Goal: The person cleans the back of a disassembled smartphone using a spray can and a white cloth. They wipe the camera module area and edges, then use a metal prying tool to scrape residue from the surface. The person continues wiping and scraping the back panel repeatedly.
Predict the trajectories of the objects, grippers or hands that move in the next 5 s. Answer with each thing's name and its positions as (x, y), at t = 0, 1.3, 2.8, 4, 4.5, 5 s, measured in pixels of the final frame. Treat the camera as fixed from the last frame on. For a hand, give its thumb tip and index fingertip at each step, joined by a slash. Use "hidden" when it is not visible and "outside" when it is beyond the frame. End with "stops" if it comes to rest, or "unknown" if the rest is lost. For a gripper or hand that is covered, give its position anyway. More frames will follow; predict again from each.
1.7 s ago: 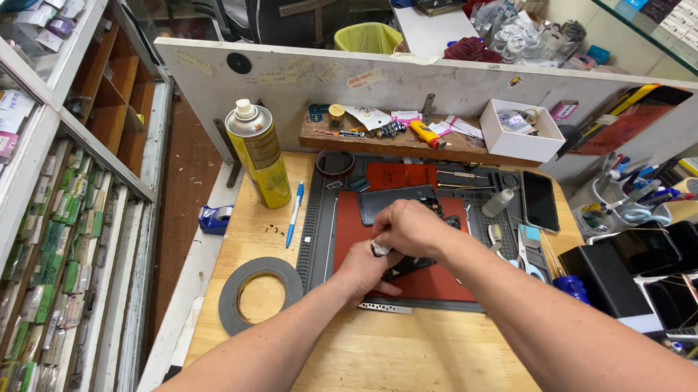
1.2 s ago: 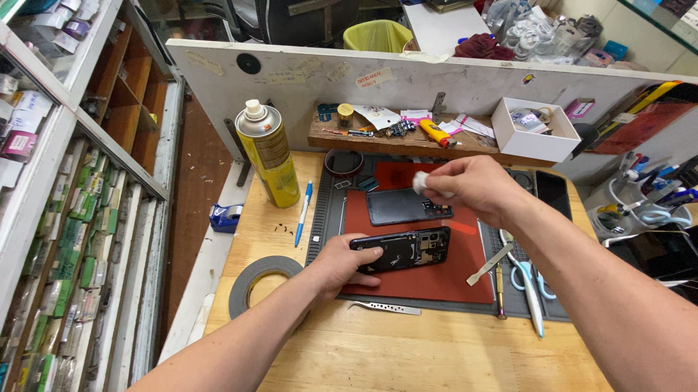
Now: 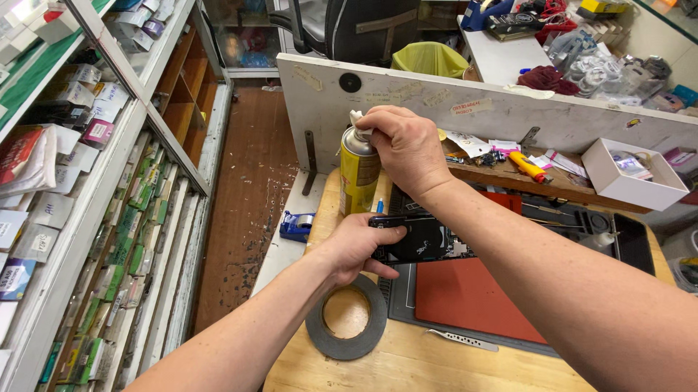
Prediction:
black disassembled smartphone: (421, 237) (501, 286) (503, 290) (505, 288) (502, 291) (496, 292)
small white cloth: (358, 121) (476, 279) (539, 269) (553, 272) (554, 299) (546, 303)
left hand: (403, 230)/(408, 230) (480, 292)/(481, 290) (487, 288)/(481, 288) (486, 283)/(477, 280) (485, 282)/(475, 285) (469, 280)/(471, 290)
right hand: (369, 133)/(361, 123) (476, 277)/(475, 273) (541, 268)/(534, 264) (550, 267)/(542, 267) (553, 296)/(554, 297) (544, 303)/(545, 302)

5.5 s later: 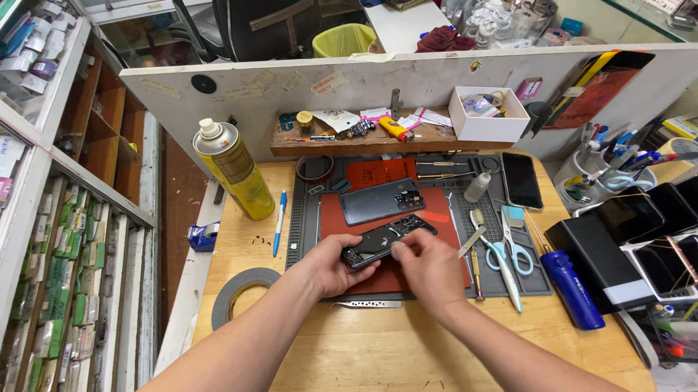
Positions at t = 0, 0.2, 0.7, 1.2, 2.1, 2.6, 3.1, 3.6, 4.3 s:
small white cloth: (398, 251) (385, 253) (375, 250) (380, 250) (457, 224) (445, 225) (342, 251) (346, 254) (490, 238)
left hand: (357, 238)/(369, 246) (357, 237)/(368, 246) (356, 234)/(362, 246) (358, 235)/(362, 245) (359, 236)/(364, 244) (362, 236)/(371, 246) (319, 217)/(367, 241) (322, 216)/(371, 240) (362, 241)/(369, 246)
right hand: (395, 244)/(403, 244) (385, 249)/(392, 249) (376, 246)/(381, 250) (384, 242)/(390, 245) (460, 217)/(464, 218) (444, 220)/(454, 213) (342, 245)/(343, 239) (345, 249)/(352, 248) (496, 238)/(499, 229)

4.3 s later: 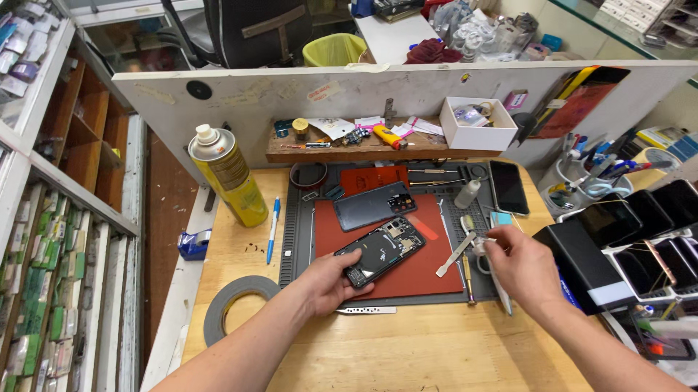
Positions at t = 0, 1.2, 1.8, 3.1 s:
black disassembled smartphone: (381, 250) (402, 237) (394, 251) (388, 262)
small white cloth: (481, 246) (497, 238) stops
left hand: (357, 249)/(364, 254) (375, 254)/(381, 256) (404, 281)/(381, 236) (427, 297)/(414, 259)
right hand: (487, 246)/(490, 237) (419, 243)/(414, 244) (406, 265)/(403, 275) (475, 285)/(484, 280)

